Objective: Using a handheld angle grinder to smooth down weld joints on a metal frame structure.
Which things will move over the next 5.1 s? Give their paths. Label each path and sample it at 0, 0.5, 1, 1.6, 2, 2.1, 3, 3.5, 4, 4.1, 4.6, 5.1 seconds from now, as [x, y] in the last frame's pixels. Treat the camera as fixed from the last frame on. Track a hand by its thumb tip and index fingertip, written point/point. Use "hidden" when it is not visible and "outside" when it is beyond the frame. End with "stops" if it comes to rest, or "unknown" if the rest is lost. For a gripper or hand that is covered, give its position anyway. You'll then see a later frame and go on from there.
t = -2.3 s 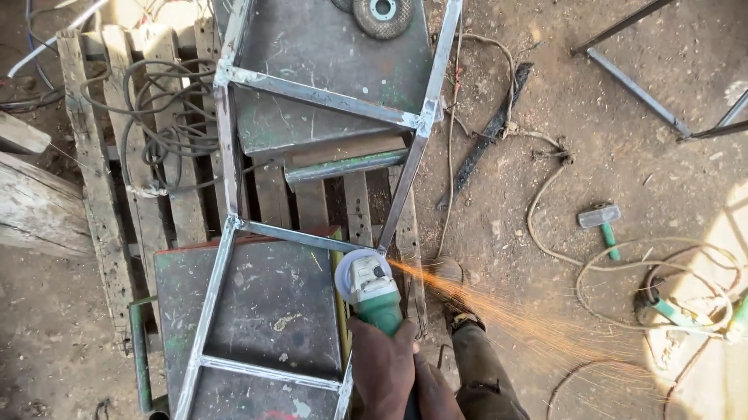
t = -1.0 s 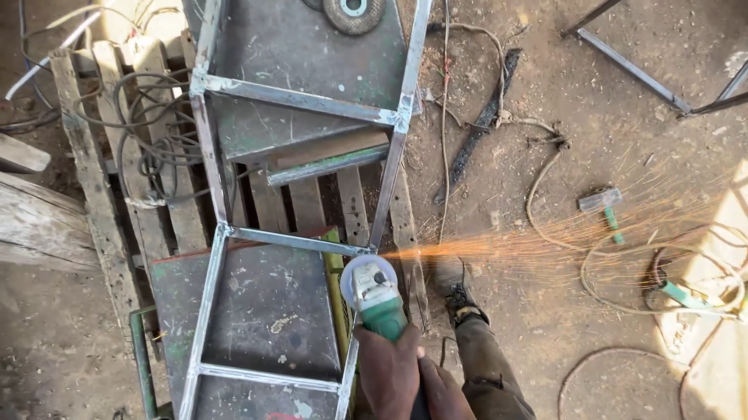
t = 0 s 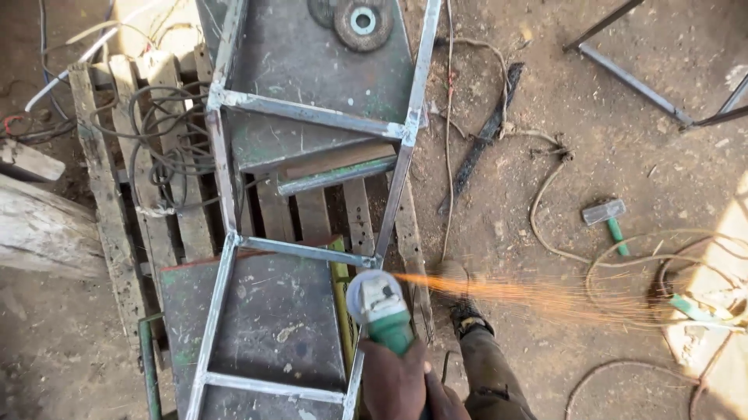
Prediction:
green angle grinder: [388, 328] [385, 314] [390, 316] [389, 305] [391, 303] [388, 315] [390, 314] [424, 239] [401, 289] [405, 273] [416, 256] [425, 240]
left hand: [416, 340]/[386, 337] [414, 335]/[382, 335] [418, 334]/[387, 338] [415, 322]/[384, 330] [417, 321]/[387, 327] [415, 317]/[389, 323] [412, 324]/[377, 327] [443, 252]/[402, 247] [431, 296]/[389, 293] [433, 281]/[391, 278] [444, 263]/[398, 256] [452, 247]/[411, 238]

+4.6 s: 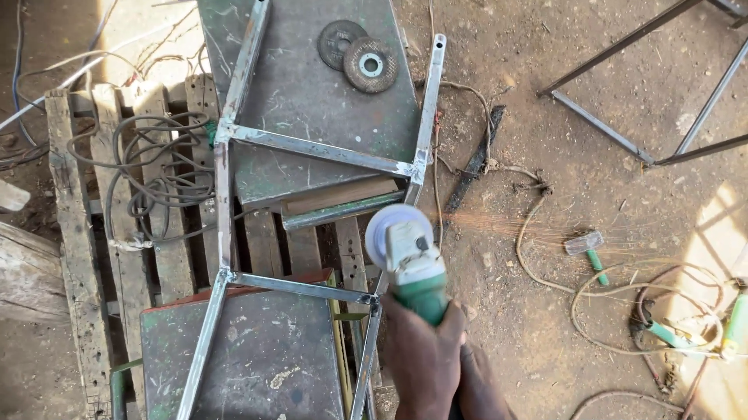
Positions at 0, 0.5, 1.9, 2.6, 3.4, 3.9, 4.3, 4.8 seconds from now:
green angle grinder: [422, 295] [432, 278] [371, 338] [228, 321] [238, 310] [247, 316] [219, 323] [219, 325]
left hand: [456, 303]/[407, 296] [466, 288]/[421, 278] [392, 354]/[355, 357] [250, 323]/[228, 336] [262, 318]/[235, 328] [270, 317]/[238, 335] [247, 321]/[216, 342] [247, 323]/[212, 341]
right hand: [462, 337]/[448, 336] [469, 320]/[446, 347] [395, 393]/[399, 356] [272, 351]/[264, 379] [278, 343]/[272, 358] [292, 350]/[292, 375] [259, 355]/[254, 375] [259, 354]/[252, 374]

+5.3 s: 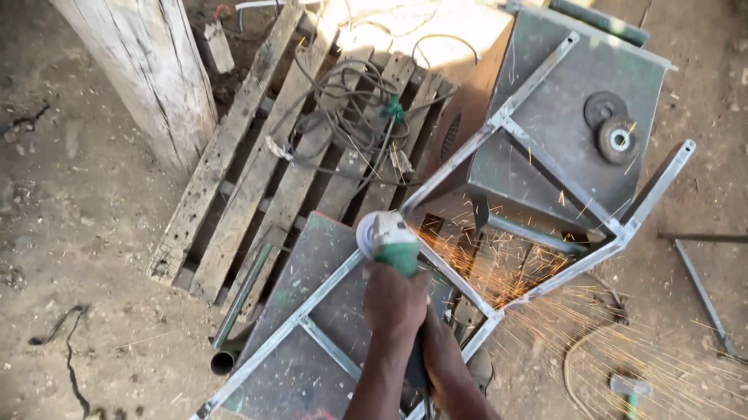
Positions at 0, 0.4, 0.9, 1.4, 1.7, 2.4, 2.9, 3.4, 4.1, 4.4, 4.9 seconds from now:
green angle grinder: [397, 258] [388, 271] [402, 264] [396, 262] [397, 262] [398, 255] [401, 252] [406, 247] [400, 255] [398, 252] [421, 261]
left hand: [424, 272]/[377, 269] [415, 284]/[380, 285] [430, 281]/[388, 274] [421, 276]/[384, 272] [426, 273]/[387, 268] [425, 274]/[387, 266] [424, 274]/[393, 267] [430, 266]/[394, 255] [426, 273]/[386, 270] [425, 269]/[383, 265] [450, 278]/[408, 273]
right hand: [425, 298]/[391, 321] [416, 317]/[393, 336] [428, 309]/[396, 325] [423, 305]/[401, 336] [425, 304]/[406, 333] [423, 301]/[396, 330] [421, 297]/[397, 327] [428, 289]/[394, 300] [426, 305]/[397, 326] [422, 298]/[392, 320] [456, 308]/[430, 329]

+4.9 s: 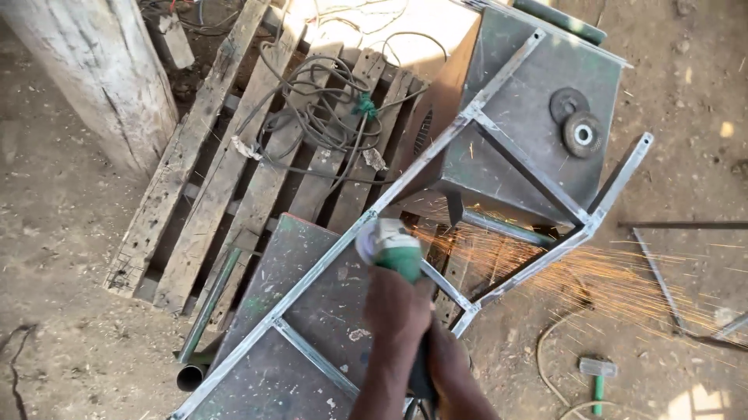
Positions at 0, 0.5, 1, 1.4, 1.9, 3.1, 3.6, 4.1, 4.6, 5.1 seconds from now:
green angle grinder: [399, 262] [431, 251] [437, 248] [420, 251] [381, 282] [364, 290] [393, 283] [394, 279] [401, 275] [392, 265]
left hand: [428, 278]/[385, 275] [458, 260]/[428, 276] [471, 251]/[459, 267] [461, 249]/[437, 265] [401, 288]/[397, 297] [384, 303]/[382, 312] [407, 297]/[407, 301] [414, 287]/[405, 299] [421, 282]/[410, 294] [414, 276]/[402, 287]
right hand: [435, 308]/[409, 330] [466, 273]/[443, 305] [470, 263]/[454, 293] [453, 263]/[442, 295] [414, 294]/[400, 338] [392, 320]/[372, 350] [415, 314]/[393, 337] [426, 303]/[397, 326] [433, 298]/[409, 320] [426, 289]/[401, 309]

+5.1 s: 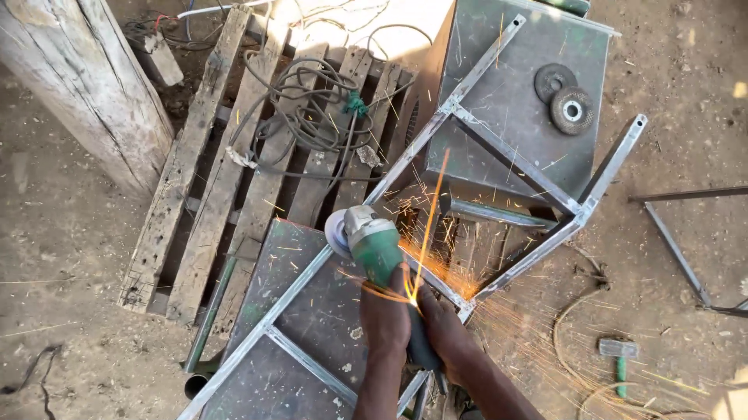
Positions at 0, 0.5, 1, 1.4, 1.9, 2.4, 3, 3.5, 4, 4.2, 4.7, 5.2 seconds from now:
green angle grinder: [381, 259] [383, 263] [380, 266] [377, 258] [381, 256] [359, 277] [396, 270] [390, 263] [389, 263] [380, 250] [375, 260] [352, 277]
left hand: [402, 268]/[394, 280] [405, 270]/[396, 285] [404, 272]/[402, 283] [397, 265]/[391, 281] [398, 267]/[393, 278] [377, 285]/[377, 290] [418, 276]/[413, 288] [417, 271]/[411, 283] [414, 269]/[409, 283] [402, 257]/[398, 275] [396, 266]/[389, 283] [374, 284]/[373, 296]
right hand: [416, 280]/[394, 302] [419, 282]/[398, 309] [419, 283]/[398, 320] [412, 275]/[397, 310] [413, 277]/[397, 316] [394, 295]/[381, 327] [430, 288]/[409, 316] [429, 285]/[407, 316] [427, 281]/[406, 312] [416, 268]/[394, 300] [409, 281]/[389, 309] [388, 296]/[371, 331]

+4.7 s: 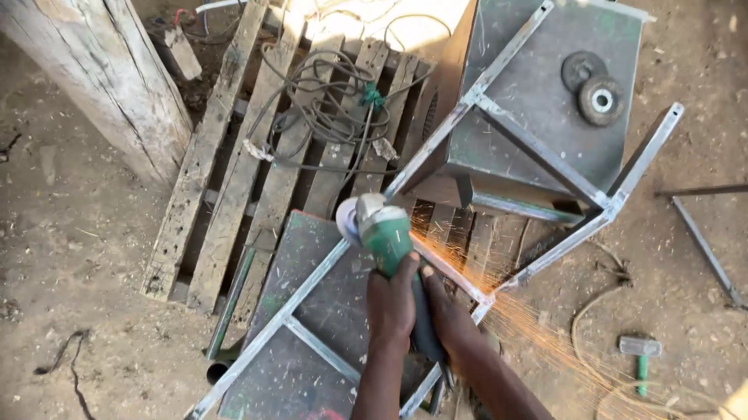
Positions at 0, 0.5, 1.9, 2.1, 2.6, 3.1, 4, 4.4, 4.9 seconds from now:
green angle grinder: [390, 246] [367, 263] [408, 253] [407, 259] [400, 246] [413, 263] [411, 246] [416, 244] [432, 235]
left hand: [412, 252]/[404, 270] [389, 271]/[388, 283] [412, 259]/[423, 275] [412, 259]/[425, 276] [405, 254]/[420, 267] [416, 266]/[429, 280] [415, 253]/[436, 261] [420, 254]/[438, 260] [442, 236]/[447, 258]
right hand: [425, 268]/[403, 296] [404, 283]/[386, 318] [427, 283]/[420, 311] [431, 286]/[432, 320] [423, 281]/[415, 312] [431, 296]/[430, 313] [431, 279]/[438, 316] [433, 277]/[437, 314] [461, 258]/[448, 295]

